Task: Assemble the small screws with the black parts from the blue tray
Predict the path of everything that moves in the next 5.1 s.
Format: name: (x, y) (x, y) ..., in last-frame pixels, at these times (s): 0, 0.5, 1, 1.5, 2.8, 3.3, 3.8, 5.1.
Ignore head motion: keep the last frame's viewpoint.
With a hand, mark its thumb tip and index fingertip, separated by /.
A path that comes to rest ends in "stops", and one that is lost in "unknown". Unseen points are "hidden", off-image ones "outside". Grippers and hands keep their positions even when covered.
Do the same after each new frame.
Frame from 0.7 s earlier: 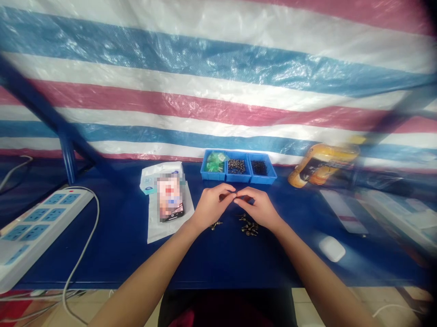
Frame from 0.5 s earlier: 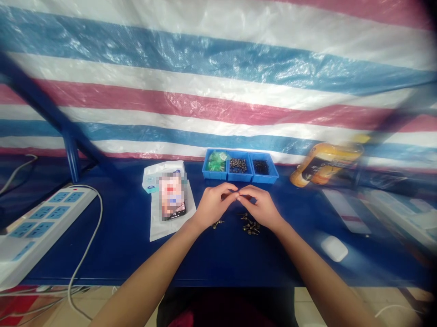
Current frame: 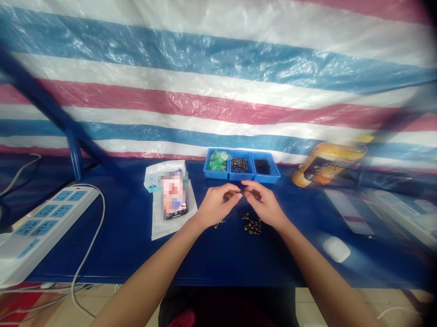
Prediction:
small screw with black part: (242, 192) (243, 194) (250, 192) (251, 197) (249, 201) stops
left hand: (240, 195)/(242, 193) (243, 199)/(243, 195) (240, 194)/(241, 189) (236, 191)/(238, 190) (235, 192)/(238, 192) (234, 191)/(237, 191) (235, 192)/(238, 192) (235, 187)/(234, 189)
right hand: (246, 194)/(241, 186) (244, 193)/(247, 196) (250, 186)/(252, 196) (253, 193)/(252, 195) (260, 181)/(263, 190) (269, 199)/(261, 197) (262, 206)/(257, 207) (264, 179)/(265, 184)

